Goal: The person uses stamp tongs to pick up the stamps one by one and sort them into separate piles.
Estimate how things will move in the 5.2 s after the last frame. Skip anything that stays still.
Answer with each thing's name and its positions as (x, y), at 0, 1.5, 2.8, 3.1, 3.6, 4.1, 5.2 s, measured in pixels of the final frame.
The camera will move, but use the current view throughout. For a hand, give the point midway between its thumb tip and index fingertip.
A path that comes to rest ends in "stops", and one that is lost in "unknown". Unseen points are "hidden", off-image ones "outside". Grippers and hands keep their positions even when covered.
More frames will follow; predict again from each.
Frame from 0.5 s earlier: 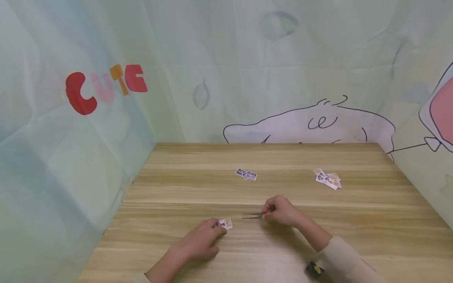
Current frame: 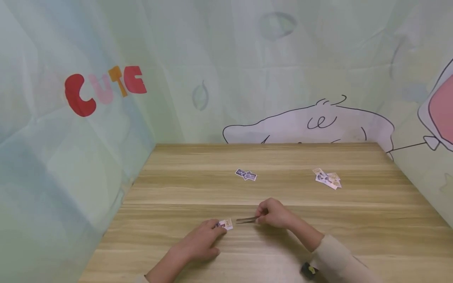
metal stamp tongs: (249, 220) (243, 220) (276, 209) (286, 206) (302, 202) (318, 200) (347, 193)
white stamp with purple and orange design: (225, 224) (226, 222) (258, 201) (269, 197) (286, 191) (301, 188) (327, 181)
left hand: (214, 238) (214, 238) (234, 222) (243, 220) (250, 216) (261, 212) (276, 209)
right hand: (249, 219) (243, 218) (277, 211) (285, 209) (302, 207) (316, 205) (341, 197)

